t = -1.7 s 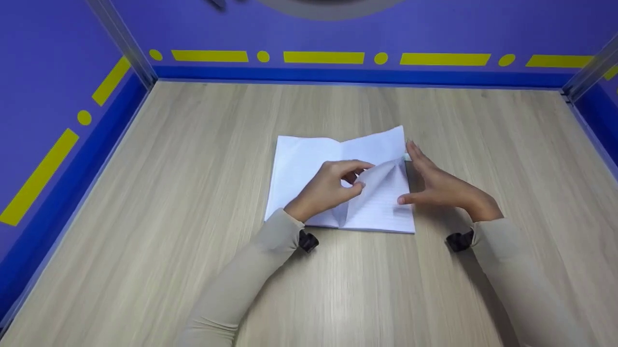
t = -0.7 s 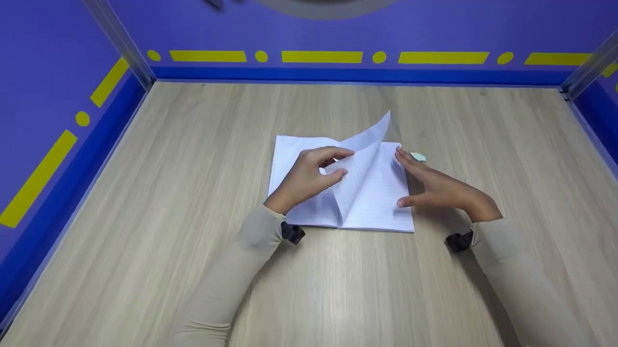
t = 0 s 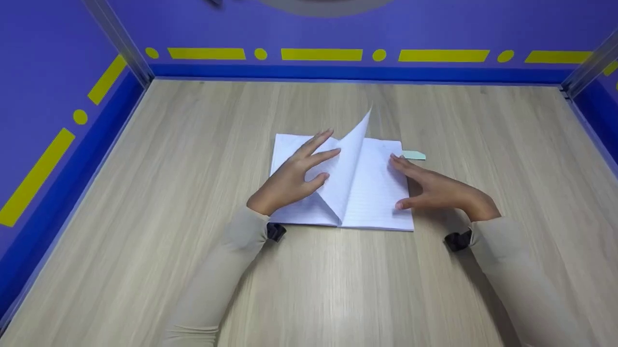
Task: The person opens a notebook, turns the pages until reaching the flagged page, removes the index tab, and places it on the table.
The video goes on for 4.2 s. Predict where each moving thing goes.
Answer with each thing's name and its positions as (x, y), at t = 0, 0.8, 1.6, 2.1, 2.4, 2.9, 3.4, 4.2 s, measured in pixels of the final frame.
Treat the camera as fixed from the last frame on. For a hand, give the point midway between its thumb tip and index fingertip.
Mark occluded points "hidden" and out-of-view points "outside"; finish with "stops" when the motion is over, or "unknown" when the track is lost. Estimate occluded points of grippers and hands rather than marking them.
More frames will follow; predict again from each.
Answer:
left hand: (336, 166) (314, 187) (302, 196) stops
right hand: (396, 186) (393, 193) (395, 203) unknown

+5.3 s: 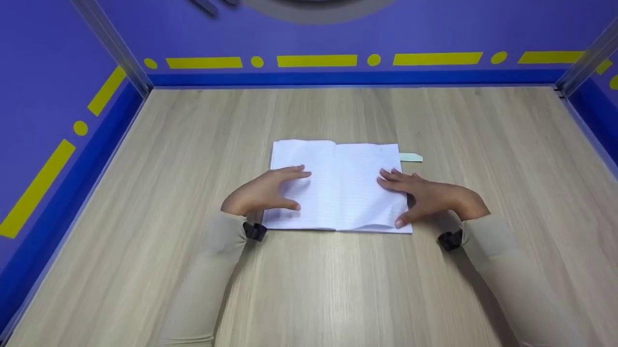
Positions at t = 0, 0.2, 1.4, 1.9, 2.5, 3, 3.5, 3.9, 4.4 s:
left hand: (308, 195) (320, 194) (385, 220) (387, 224) (384, 220) (380, 210) (371, 193) (361, 178) (347, 167)

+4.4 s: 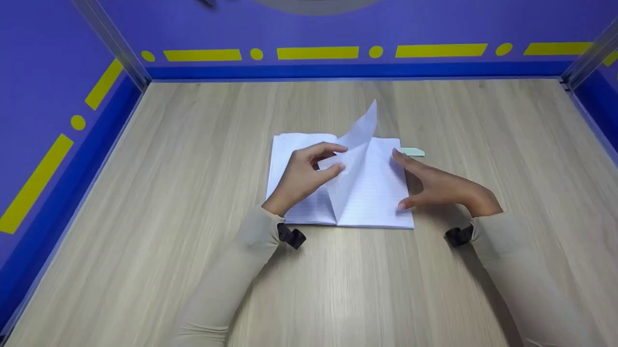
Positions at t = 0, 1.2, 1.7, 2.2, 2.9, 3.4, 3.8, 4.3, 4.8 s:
left hand: (349, 162) (314, 159) (307, 172) (301, 184) (294, 194) unknown

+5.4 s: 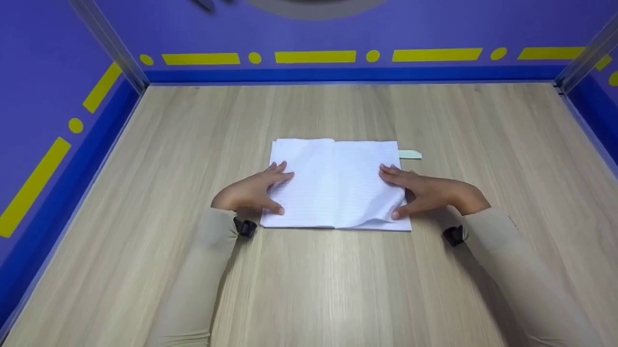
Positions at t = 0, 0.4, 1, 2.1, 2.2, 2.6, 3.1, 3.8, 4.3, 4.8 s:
left hand: (291, 196) (298, 186) (335, 185) (385, 216) (386, 217) (385, 219) (383, 216) (379, 207) (375, 200) (369, 186)

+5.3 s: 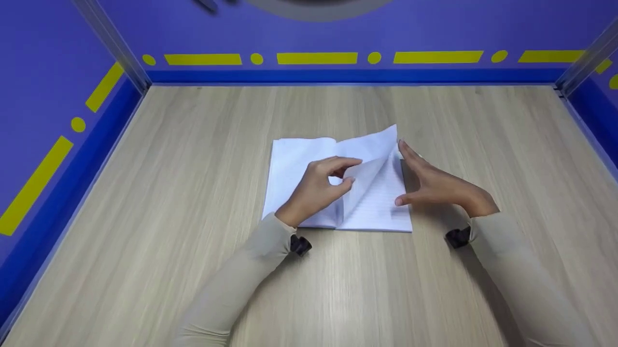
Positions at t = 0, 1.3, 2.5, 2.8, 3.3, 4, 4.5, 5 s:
left hand: (360, 174) (332, 164) (308, 166) (305, 172) (307, 192) unknown

